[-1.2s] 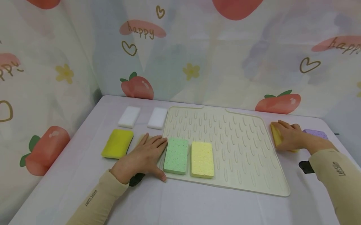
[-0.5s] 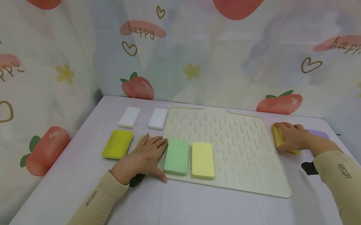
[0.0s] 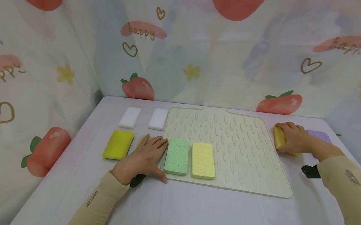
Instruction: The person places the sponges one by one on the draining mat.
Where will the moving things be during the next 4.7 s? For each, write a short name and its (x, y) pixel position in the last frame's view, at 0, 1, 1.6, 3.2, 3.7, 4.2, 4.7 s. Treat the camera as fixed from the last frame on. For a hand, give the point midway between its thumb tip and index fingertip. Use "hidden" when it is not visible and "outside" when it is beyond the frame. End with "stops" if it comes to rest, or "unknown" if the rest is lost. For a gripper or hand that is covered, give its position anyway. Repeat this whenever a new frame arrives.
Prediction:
golden-yellow sponge with a round label: (283, 140) (286, 140) (283, 141) (262, 149) (254, 152) (249, 155) (244, 160)
right hand: (282, 137) (282, 138) (281, 138) (260, 147) (252, 150) (247, 152) (243, 156)

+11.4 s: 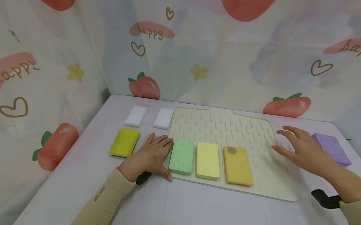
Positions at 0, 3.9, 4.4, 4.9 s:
purple sponge: (332, 149) hidden (322, 146) (318, 148)

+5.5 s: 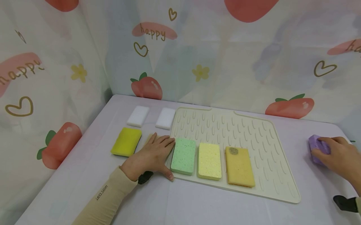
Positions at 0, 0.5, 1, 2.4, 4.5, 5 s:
purple sponge: (320, 149) (315, 149) (310, 150) (293, 156) (270, 166) (270, 167)
right hand: (323, 145) (318, 145) (313, 146) (292, 151) (268, 163) (266, 165)

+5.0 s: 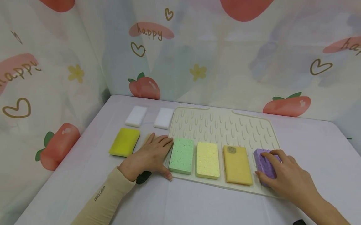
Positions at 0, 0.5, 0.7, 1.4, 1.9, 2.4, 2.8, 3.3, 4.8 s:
beige sponge: hidden hidden hidden hidden hidden (154, 152) (155, 151) (155, 152) (176, 133)
right hand: (263, 163) (266, 161) (273, 153) (286, 150) stops

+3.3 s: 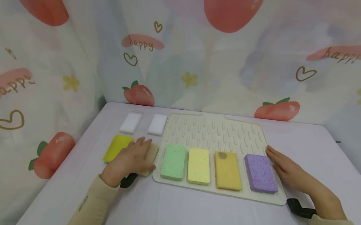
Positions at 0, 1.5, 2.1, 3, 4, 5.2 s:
beige sponge: (148, 158) (168, 139) (187, 132) (203, 126) (226, 130) (248, 134)
left hand: (159, 152) (181, 139) (202, 140) (212, 136) (240, 139) (261, 138)

